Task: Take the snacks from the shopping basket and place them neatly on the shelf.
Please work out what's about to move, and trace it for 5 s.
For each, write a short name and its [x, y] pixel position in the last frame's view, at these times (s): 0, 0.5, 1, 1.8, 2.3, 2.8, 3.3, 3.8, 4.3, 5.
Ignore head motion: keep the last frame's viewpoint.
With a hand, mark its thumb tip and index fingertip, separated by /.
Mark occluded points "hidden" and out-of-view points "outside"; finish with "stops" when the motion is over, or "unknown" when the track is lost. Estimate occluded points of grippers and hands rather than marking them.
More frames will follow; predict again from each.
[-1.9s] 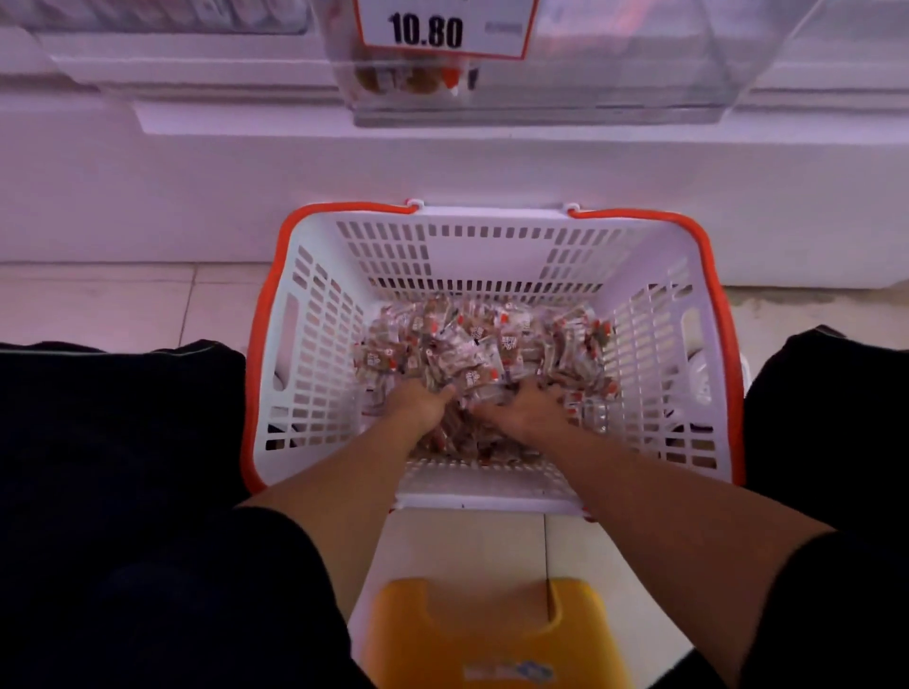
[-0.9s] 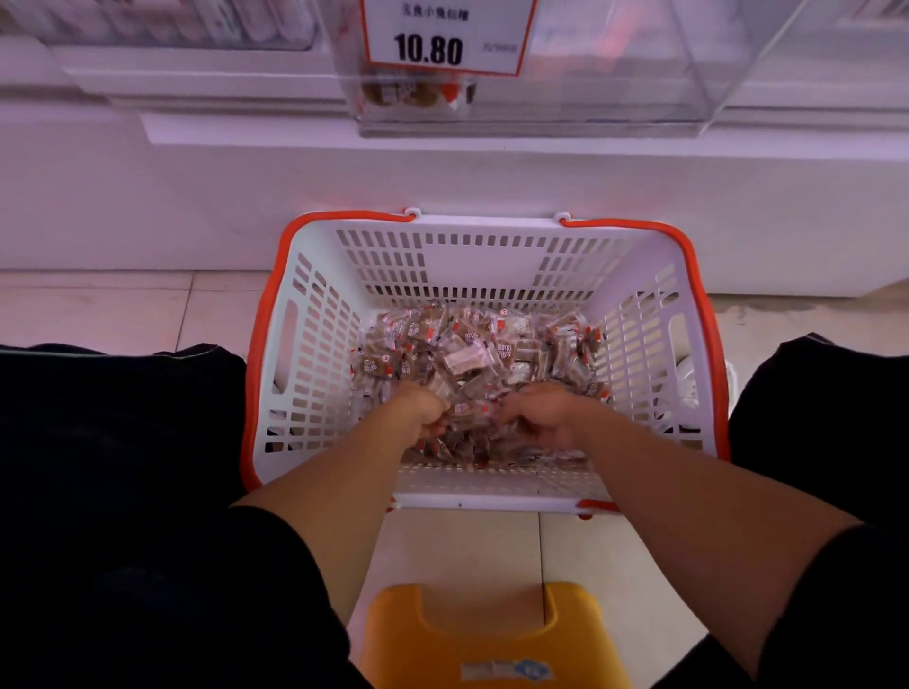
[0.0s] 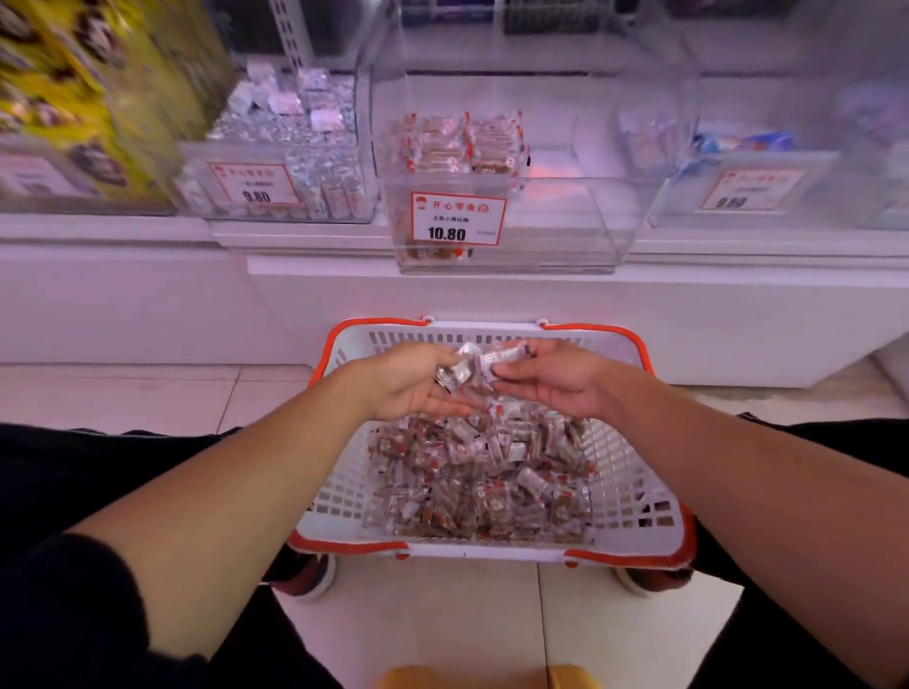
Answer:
bunch of clear-wrapped brown snacks: [477, 369] [437, 438] [450, 412] [462, 245] [474, 272] [470, 254] [461, 264] [465, 236] [450, 248] [447, 198]
left hand: [463, 360]/[471, 364] [437, 428]/[439, 441] [437, 399]/[436, 409] [468, 253]/[497, 259] [479, 243]/[508, 276] [491, 199]/[532, 259] [497, 200]/[523, 271] [461, 156]/[498, 251] [423, 173]/[493, 254] [428, 157]/[468, 195]
right hand: [496, 375]/[488, 362] [452, 420]/[446, 412] [484, 403]/[480, 395] [515, 245]/[505, 216] [510, 280]/[489, 262] [513, 259]/[486, 246] [493, 271]/[474, 235] [508, 255]/[490, 200] [457, 281]/[455, 178] [459, 237]/[461, 182]

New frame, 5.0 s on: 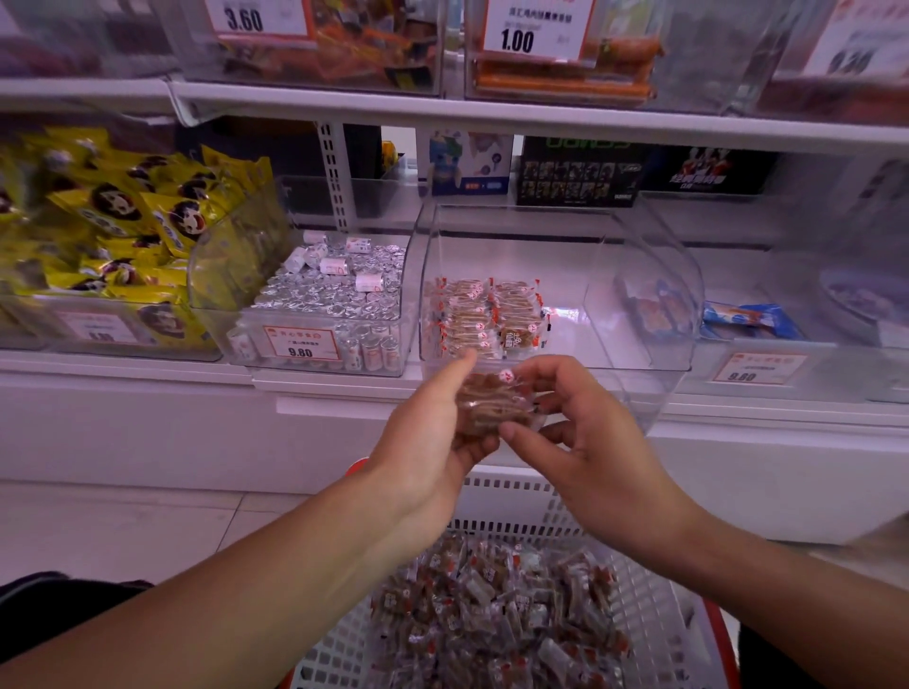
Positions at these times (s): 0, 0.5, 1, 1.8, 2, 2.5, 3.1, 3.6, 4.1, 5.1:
bunch of clear-wrapped brown snacks: [494, 403] [542, 292] [520, 322] [513, 330] [513, 330] hidden hidden hidden hidden hidden
bunch of clear-wrapped brown snacks: hidden hidden hidden hidden hidden hidden [511, 632] [498, 559] [536, 371] [520, 348]
left hand: [471, 352]/[504, 380] [479, 274]/[500, 302] [430, 321]/[408, 346] [423, 459]/[384, 494] [424, 573]/[401, 577] outside/[444, 673] [437, 672]/[435, 650] [447, 555]/[463, 536] [507, 337]/[520, 353] [488, 296]/[499, 299]
right hand: [500, 428]/[503, 380] [528, 321]/[545, 298] [525, 357]/[527, 314] [566, 311]/[556, 324] [493, 540]/[498, 537] outside/[534, 637] [508, 631]/[525, 638] [525, 558]/[510, 554] [547, 384]/[555, 335] [519, 362]/[530, 340]

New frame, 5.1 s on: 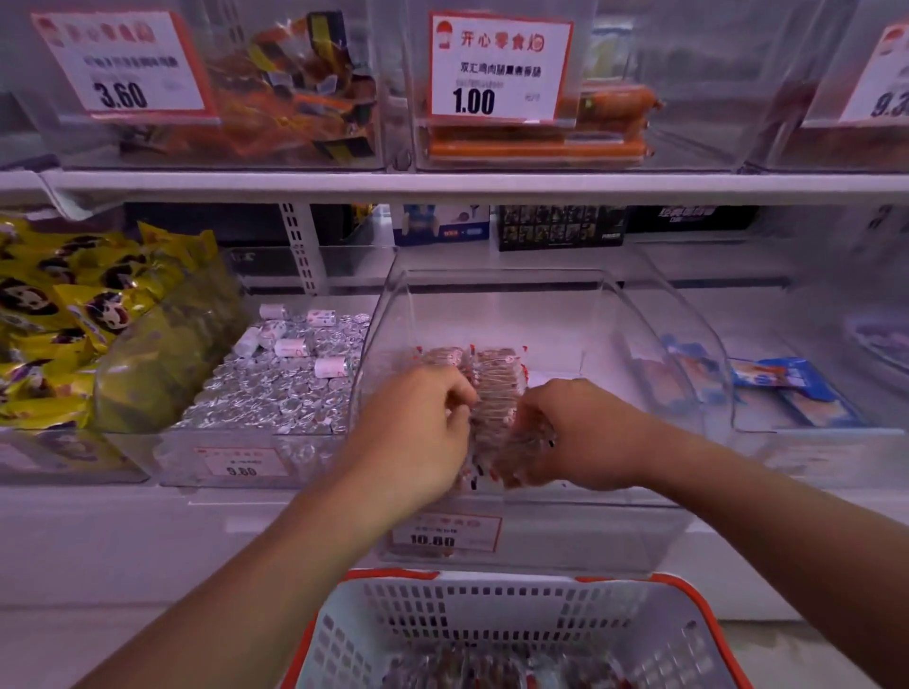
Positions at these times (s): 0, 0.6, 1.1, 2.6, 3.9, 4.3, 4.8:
bunch of clear-wrapped brown snacks: hidden hidden hidden outside [517, 573] [501, 566] [505, 567]
left hand: [466, 398]/[480, 400] [469, 432]/[476, 437] [523, 475]/[498, 505] outside [514, 549]/[551, 551] [564, 613]/[583, 588] outside/[556, 627]
right hand: [512, 474]/[523, 442] [526, 481]/[528, 418] [566, 491]/[576, 499] outside [578, 559]/[552, 539] [555, 551]/[540, 513] [541, 591]/[515, 465]

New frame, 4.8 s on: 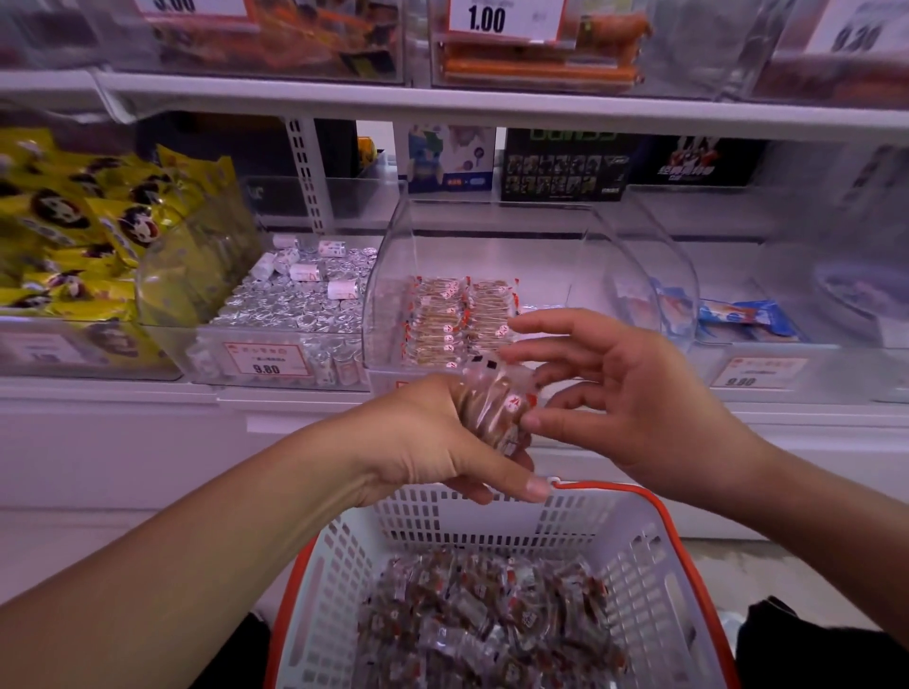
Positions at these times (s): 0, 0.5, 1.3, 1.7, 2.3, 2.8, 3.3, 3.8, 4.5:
bunch of clear-wrapped brown snacks: [496, 405] [498, 311] [497, 365] [493, 367] [510, 358] hidden hidden hidden hidden
left hand: [535, 502]/[533, 459] [507, 388]/[506, 309] [487, 380]/[479, 357] [479, 401]/[477, 364] [495, 378]/[469, 388] outside outside outside outside
right hand: [523, 429]/[507, 331] [513, 341]/[493, 296] [502, 392]/[520, 357] [494, 392]/[510, 347] [531, 447]/[537, 463] outside outside outside outside

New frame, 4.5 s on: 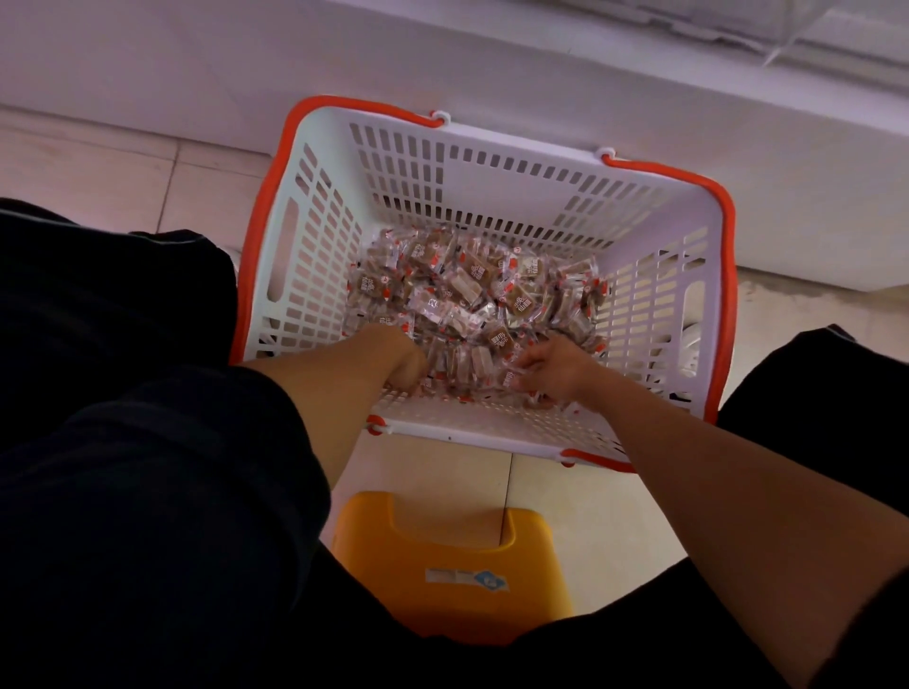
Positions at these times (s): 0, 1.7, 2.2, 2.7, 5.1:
bunch of clear-wrapped brown snacks: [517, 372] outside outside outside outside
left hand: [411, 384]/[416, 366] outside outside outside outside
right hand: [519, 385]/[520, 370] outside unknown

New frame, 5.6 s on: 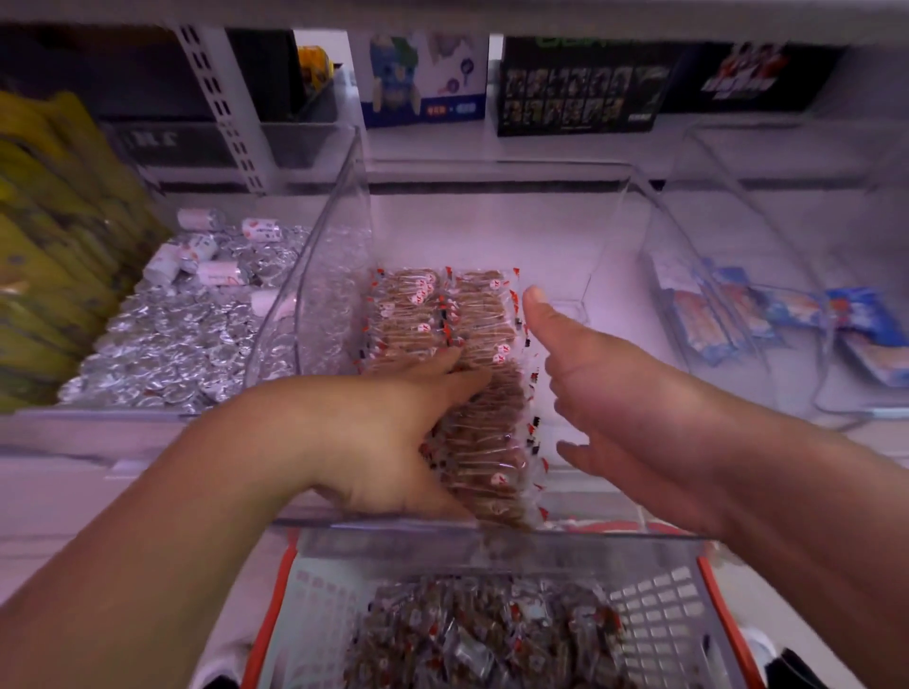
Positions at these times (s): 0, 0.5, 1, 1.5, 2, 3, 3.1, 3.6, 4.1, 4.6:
bunch of clear-wrapped brown snacks: hidden hidden hidden hidden hidden hidden hidden hidden [501, 685] outside
left hand: [481, 528]/[505, 354] [508, 442]/[512, 361] [474, 407]/[485, 331] [475, 363]/[467, 373] outside outside/[422, 673] outside/[429, 687] outside outside outside

